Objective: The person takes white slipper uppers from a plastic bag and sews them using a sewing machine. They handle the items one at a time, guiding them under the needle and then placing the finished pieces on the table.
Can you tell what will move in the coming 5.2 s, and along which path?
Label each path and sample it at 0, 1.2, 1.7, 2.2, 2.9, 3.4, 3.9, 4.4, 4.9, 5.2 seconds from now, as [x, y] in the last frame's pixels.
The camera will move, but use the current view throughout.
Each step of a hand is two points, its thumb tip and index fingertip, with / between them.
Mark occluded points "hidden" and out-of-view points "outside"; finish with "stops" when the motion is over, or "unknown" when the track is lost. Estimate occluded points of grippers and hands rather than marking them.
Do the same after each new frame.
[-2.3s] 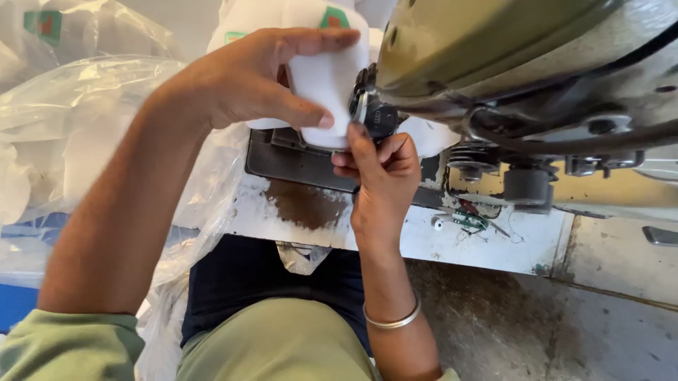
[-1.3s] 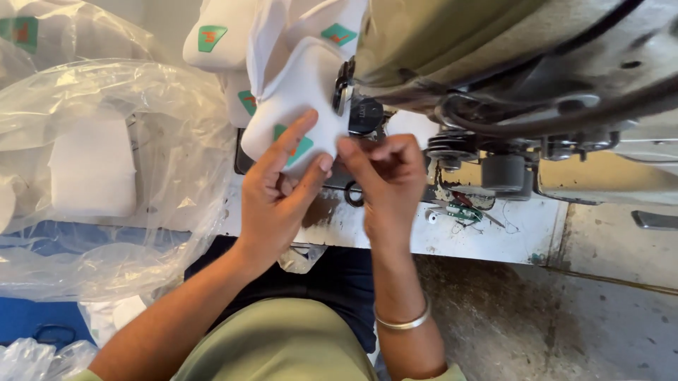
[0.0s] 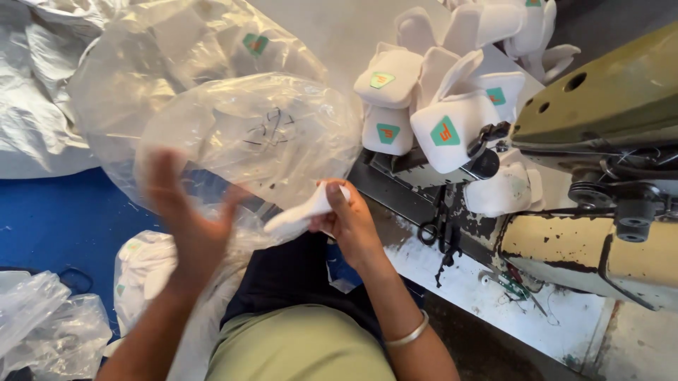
clear plastic bag: [249, 148] [246, 183] [240, 201] [241, 192] [259, 199] [270, 239] [267, 252] [278, 256] [252, 262] [256, 272]
white slipper upper with green logo: [307, 210] [293, 180] [259, 193] hidden hidden [364, 128] [314, 106] [259, 120] stops
white slipper upper with green logo: hidden hidden hidden hidden hidden hidden [330, 144] [312, 126] stops
white slipper upper with green logo: hidden hidden hidden hidden hidden hidden [278, 128] [294, 79] stops
white slipper upper with green logo: hidden hidden hidden hidden hidden [356, 48] [338, 53] [331, 50] stops
left hand: [245, 193]/[172, 157] [88, 165]/[114, 140] [97, 174]/[137, 152] [100, 168]/[131, 148] [138, 159]/[169, 144] [149, 177]/[152, 169] [169, 246]/[178, 224] [159, 241]/[190, 231] [167, 260]/[178, 239] [175, 275]/[178, 253]
right hand: [331, 191]/[319, 185] [271, 151]/[277, 145] [252, 169]/[259, 156] [237, 173]/[249, 150] [269, 222]/[273, 199] [380, 188]/[402, 140] [341, 79]/[351, 82] [311, 274]/[289, 274] [246, 292]/[245, 271] [268, 304]/[261, 293]

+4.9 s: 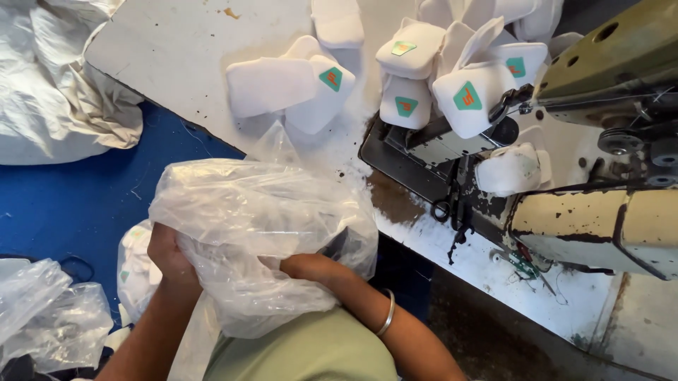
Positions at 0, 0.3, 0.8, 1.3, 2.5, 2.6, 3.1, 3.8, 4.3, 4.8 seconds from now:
clear plastic bag: [265, 235] [267, 244] [266, 244] [105, 220] stops
white slipper upper with green logo: hidden hidden hidden [341, 230] [396, 232] [390, 233] [404, 230] [438, 170] [457, 119] [463, 113]
left hand: [191, 214]/[200, 195] [199, 229]/[200, 209] [192, 220]/[229, 204] [111, 219]/[97, 193] [405, 209]/[401, 165] [397, 233]/[405, 201] [430, 237]/[444, 215] [485, 209]/[510, 159] [480, 149]/[518, 91] [477, 139]/[520, 89]
right hand: [262, 259]/[260, 240] [284, 270]/[276, 261] [262, 281]/[262, 249] [368, 243]/[372, 221] [430, 223]/[422, 207] [426, 225]/[416, 211] [441, 251]/[437, 234] [493, 173]/[494, 161] outside [528, 169]/[524, 178]

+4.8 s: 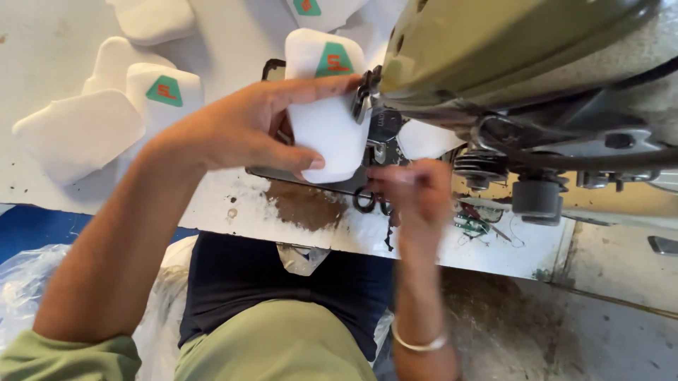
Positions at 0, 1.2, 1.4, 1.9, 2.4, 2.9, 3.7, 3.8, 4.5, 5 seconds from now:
white slipper upper with green logo: [325, 106] [309, 128] [316, 114] [328, 87] [341, 62] stops
white slipper upper with green logo: [78, 134] [78, 134] [78, 134] [78, 134] [86, 169] [276, 248] [329, 136] [328, 133] [319, 109] [320, 67]
left hand: [313, 166]/[350, 79] [323, 182]/[313, 150] [333, 168]/[322, 129] [308, 140]/[310, 95] [84, 194]/[43, 177] [202, 246]/[197, 200] [365, 190]/[342, 113] [357, 183]/[343, 101] [325, 166]/[347, 76] [336, 133]/[351, 44]
right hand: [399, 170]/[405, 176] [359, 138]/[382, 157] [364, 145]/[389, 158] [566, 217]/[595, 238] [318, 223]/[325, 207] [299, 264]/[301, 238] [376, 142]/[395, 143] [407, 157]/[431, 150] [450, 178]/[448, 182] [365, 128]/[387, 154]

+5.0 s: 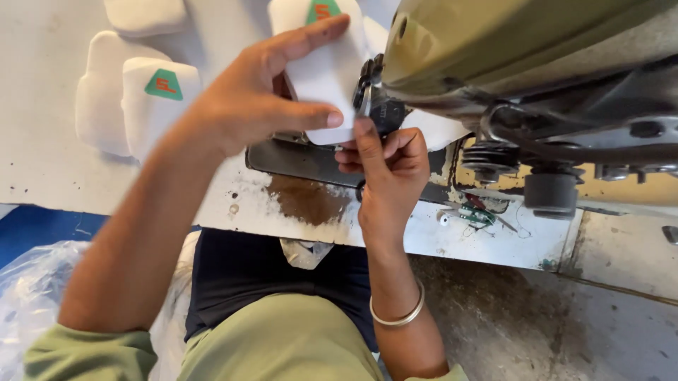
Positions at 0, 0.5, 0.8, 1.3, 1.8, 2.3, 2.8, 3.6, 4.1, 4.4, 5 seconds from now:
white slipper upper with green logo: [320, 66] [289, 109] [308, 115] [331, 85] [271, 38] stops
white slipper upper with green logo: [159, 104] [159, 104] [159, 104] [159, 104] [156, 132] [284, 244] [317, 211] [319, 118] [326, 96] [323, 68] [286, 115]
left hand: [336, 134]/[352, 42] [292, 139]/[265, 99] [331, 177]/[321, 143] [339, 121]/[342, 84] [167, 165]/[90, 133] [247, 279]/[216, 212] [337, 271]/[344, 220] [337, 187]/[348, 108] [325, 157]/[356, 80] [329, 125]/[350, 45] [290, 151]/[278, 119]
right hand: [366, 128]/[388, 154] [371, 130]/[389, 154] [359, 142]/[380, 157] [611, 216]/[652, 237] [417, 207]/[434, 200] [323, 245]/[312, 224] [363, 219]/[355, 196] [585, 216]/[602, 229] [358, 146]/[374, 164] [360, 136]/[382, 157] [366, 133]/[383, 153]

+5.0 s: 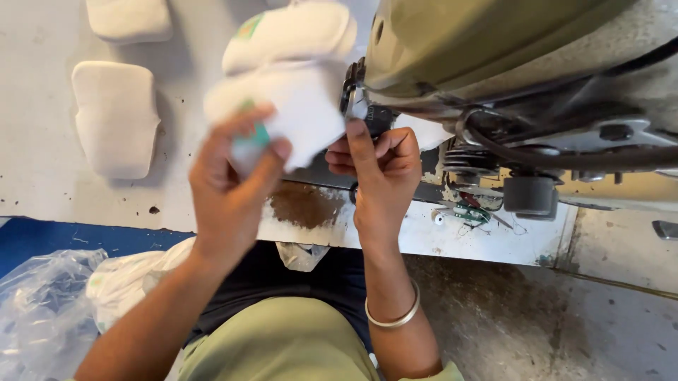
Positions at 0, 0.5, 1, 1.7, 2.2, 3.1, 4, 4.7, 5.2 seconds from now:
white slipper upper with green logo: [278, 114] [298, 107] [245, 56] stops
white slipper upper with green logo: [115, 119] [115, 119] [115, 119] [289, 226] [298, 241] [301, 123] [307, 87] [267, 107] [293, 112]
left hand: [282, 150]/[269, 119] [324, 160]/[317, 119] [177, 125]/[115, 89] [243, 258]/[229, 208] [294, 284]/[310, 273] [330, 185]/[321, 105] [298, 140]/[328, 61] [254, 133]/[229, 91] [315, 172]/[304, 125]
right hand: [358, 130]/[376, 151] [432, 172]/[457, 167] [601, 222]/[633, 240] [298, 264]/[296, 244] [327, 260]/[323, 243] [625, 203]/[668, 221] [341, 140]/[367, 161] [342, 136]/[363, 161] [367, 162]/[390, 168]

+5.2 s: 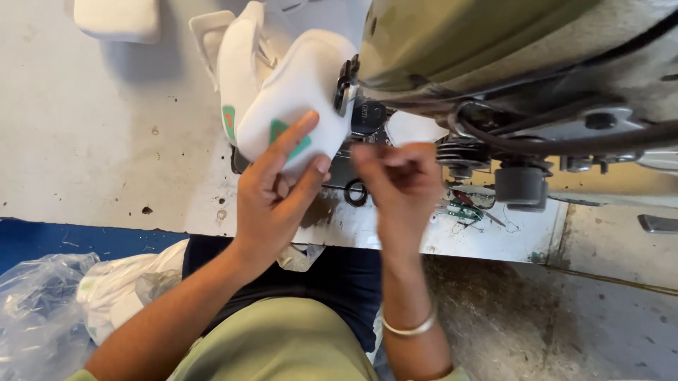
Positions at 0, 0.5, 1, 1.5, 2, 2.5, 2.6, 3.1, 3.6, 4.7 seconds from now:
white slipper upper with green logo: [117, 18] [117, 18] [222, 150] [283, 247] [302, 175] [298, 127] [301, 122] [310, 102] [277, 99] [303, 91]
left hand: [321, 167]/[310, 120] [247, 67]/[250, 58] [201, 186]/[195, 149] [271, 272]/[257, 228] [350, 231]/[341, 178] [327, 185]/[326, 106] [325, 187]/[327, 111] [315, 159]/[341, 78] [326, 154]/[293, 81] [303, 137]/[301, 91]
right hand: [371, 157]/[395, 162] [576, 216]/[599, 229] [299, 235]/[317, 201] [313, 258]/[309, 241] [353, 174]/[347, 163] [613, 209]/[655, 230] [589, 211]/[621, 231] [350, 153]/[361, 164] [345, 141]/[369, 160] [579, 217]/[620, 237]

